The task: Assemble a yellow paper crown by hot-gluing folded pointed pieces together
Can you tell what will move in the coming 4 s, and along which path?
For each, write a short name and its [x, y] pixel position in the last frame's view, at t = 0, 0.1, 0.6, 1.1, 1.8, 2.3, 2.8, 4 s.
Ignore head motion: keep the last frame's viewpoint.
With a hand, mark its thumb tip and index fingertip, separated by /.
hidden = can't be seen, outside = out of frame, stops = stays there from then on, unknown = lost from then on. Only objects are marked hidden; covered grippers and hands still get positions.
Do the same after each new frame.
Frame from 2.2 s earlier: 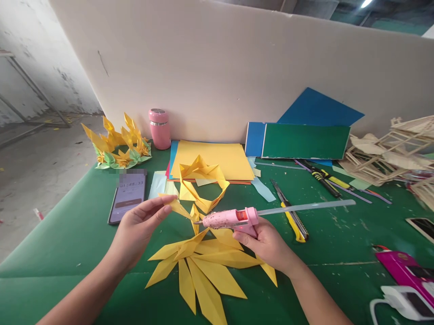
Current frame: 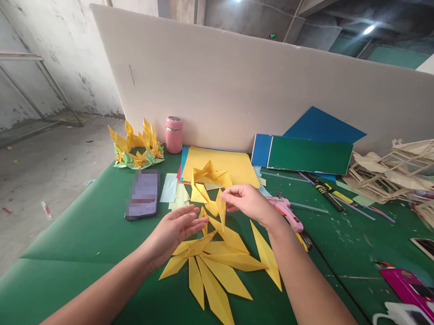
yellow paper crown ring: [209, 183] [209, 183] [212, 192] [212, 194] [210, 194] stops
small folded yellow paper point: [221, 207] [224, 204] [239, 187] [228, 186] [221, 189] stops
left hand: [195, 211]/[197, 206] [199, 211]/[199, 204] [211, 207]/[210, 206] [218, 208]/[217, 205] [216, 207]/[215, 205] [216, 205]/[213, 205] [216, 205]/[212, 207] [215, 203]/[212, 203]
right hand: [216, 196]/[218, 202] [219, 193]/[221, 199] [241, 171]/[241, 179] [229, 180]/[229, 184] [222, 186]/[223, 192] [221, 186]/[222, 192] [220, 189]/[221, 193] [215, 201]/[216, 192]

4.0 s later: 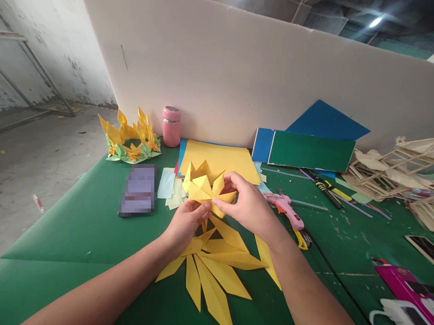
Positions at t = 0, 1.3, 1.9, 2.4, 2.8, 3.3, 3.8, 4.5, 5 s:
yellow paper crown ring: [209, 188] [208, 185] [206, 180] [208, 178] [208, 176] [208, 174] [208, 170] [206, 177] [207, 177]
small folded yellow paper point: [218, 185] [222, 186] [223, 185] [226, 183] [227, 181] [227, 182] [229, 180] [225, 186] [225, 187]
left hand: [215, 201]/[212, 200] [215, 201]/[214, 197] [216, 204]/[215, 198] [216, 204]/[209, 195] [215, 203]/[209, 196] [216, 201]/[208, 189] [217, 204]/[207, 199] [217, 202]/[217, 195] [217, 201]/[218, 194]
right hand: [215, 199]/[217, 189] [219, 200]/[215, 186] [221, 200]/[218, 181] [222, 196]/[222, 176] [222, 195]/[222, 172] [221, 197]/[222, 174] [224, 193]/[225, 172] [219, 200]/[218, 162] [220, 201]/[217, 169]

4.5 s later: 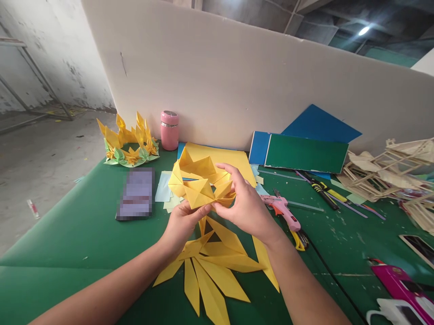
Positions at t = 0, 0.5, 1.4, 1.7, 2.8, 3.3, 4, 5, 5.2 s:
pink hot glue gun: [280, 206] [280, 206] [280, 206] [277, 203] [276, 194] [261, 213] [255, 216] stops
yellow paper crown ring: [203, 181] [205, 180] [216, 185] [220, 184] stops
small folded yellow paper point: [222, 189] [222, 190] [223, 196] [228, 196] stops
long folded yellow paper point: [227, 237] [227, 237] [227, 237] [227, 237] [204, 200] [206, 202] [207, 204] [200, 195] [198, 195]
left hand: [215, 205]/[215, 198] [215, 204]/[216, 197] [203, 217]/[205, 217] [215, 221]/[218, 225] [213, 201]/[209, 205] [210, 201]/[210, 197] [208, 199]/[207, 212] [202, 191]/[199, 200] [199, 189]/[198, 197]
right hand: [217, 203]/[216, 166] [218, 204]/[214, 172] [232, 202]/[235, 174] [276, 207]/[280, 202] [275, 211]/[274, 204] [251, 223]/[252, 228] [245, 223]/[236, 212] [248, 225]/[240, 215] [248, 224]/[241, 216]

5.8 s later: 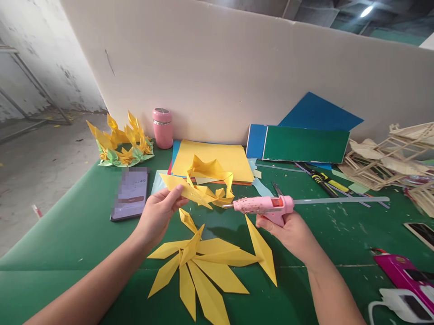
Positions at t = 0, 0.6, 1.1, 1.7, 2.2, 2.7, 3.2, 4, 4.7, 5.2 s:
pink hot glue gun: [266, 207] [286, 195] [274, 197] hidden hidden hidden hidden [280, 200] stops
yellow paper crown ring: [210, 180] [210, 180] [210, 180] [210, 180] [208, 181] [197, 181] [207, 188] stops
long folded yellow paper point: [186, 190] [199, 198] [207, 212] [240, 201] [240, 203] [233, 190] [238, 164] [227, 172] [223, 174] [222, 174]
left hand: [188, 184]/[186, 191] [202, 197]/[205, 199] [212, 207]/[205, 199] [213, 203]/[212, 209] [216, 216]/[213, 206] [208, 199]/[207, 187] [210, 201]/[206, 191] [207, 200]/[203, 189] stops
right hand: [254, 217]/[252, 215] [283, 199]/[299, 202] [275, 190]/[276, 198] [239, 183]/[240, 191] [236, 178]/[233, 187] [237, 165]/[233, 174] [243, 152]/[247, 159] [225, 163]/[230, 171] [222, 165]/[226, 173] [217, 172]/[221, 174]

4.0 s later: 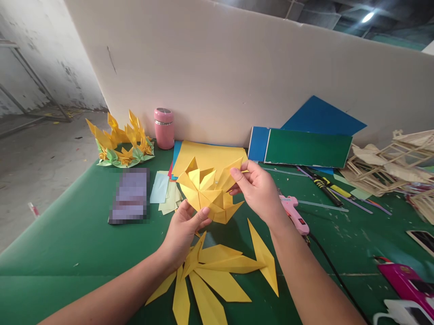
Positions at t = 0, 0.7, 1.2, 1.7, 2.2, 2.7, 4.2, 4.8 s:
left hand: [210, 204]/[205, 192] [208, 202]/[204, 192] [208, 202]/[204, 192] [209, 203]/[203, 196] [204, 200]/[202, 199] [207, 204]/[202, 203] [212, 207]/[206, 200] [212, 207]/[206, 200]
right hand: [229, 167]/[233, 175] [227, 169]/[230, 177] [221, 176]/[224, 178] [219, 177]/[221, 177] [212, 189]/[222, 174] [215, 187]/[224, 174] [214, 195]/[221, 174] [211, 197]/[219, 170]

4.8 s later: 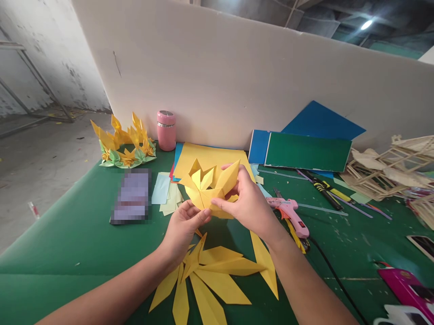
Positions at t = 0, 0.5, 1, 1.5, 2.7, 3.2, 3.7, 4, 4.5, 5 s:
pink hot glue gun: [287, 209] [287, 209] [287, 209] [287, 209] [287, 209] [287, 209] [285, 207] [285, 207] [293, 196] [261, 217]
yellow paper crown ring: [208, 190] [207, 187] [208, 184] [206, 182] [209, 178] [212, 186] stops
long folded yellow paper point: [226, 181] [225, 182] [225, 181] [222, 181] [213, 166] [218, 170] hidden hidden hidden hidden
small folded yellow paper point: [198, 233] [198, 233] [198, 233] [198, 233] [198, 233] [198, 233] [198, 233] [198, 233] [194, 225] [201, 219]
left hand: [213, 208]/[208, 201] [213, 206]/[206, 199] [212, 206]/[207, 199] [211, 205]/[205, 196] [199, 198]/[195, 186] [193, 198]/[192, 182] [192, 195]/[185, 179] [193, 213]/[194, 212] [189, 222]/[197, 221] [195, 219]/[199, 219]
right hand: [212, 199]/[220, 172] [211, 202]/[218, 171] [211, 202]/[218, 169] [212, 204]/[221, 158] [230, 192]/[215, 170] [228, 190]/[226, 174] [298, 211]/[302, 215] [286, 216]/[298, 223] [298, 212]/[297, 208] [257, 229]/[255, 219]

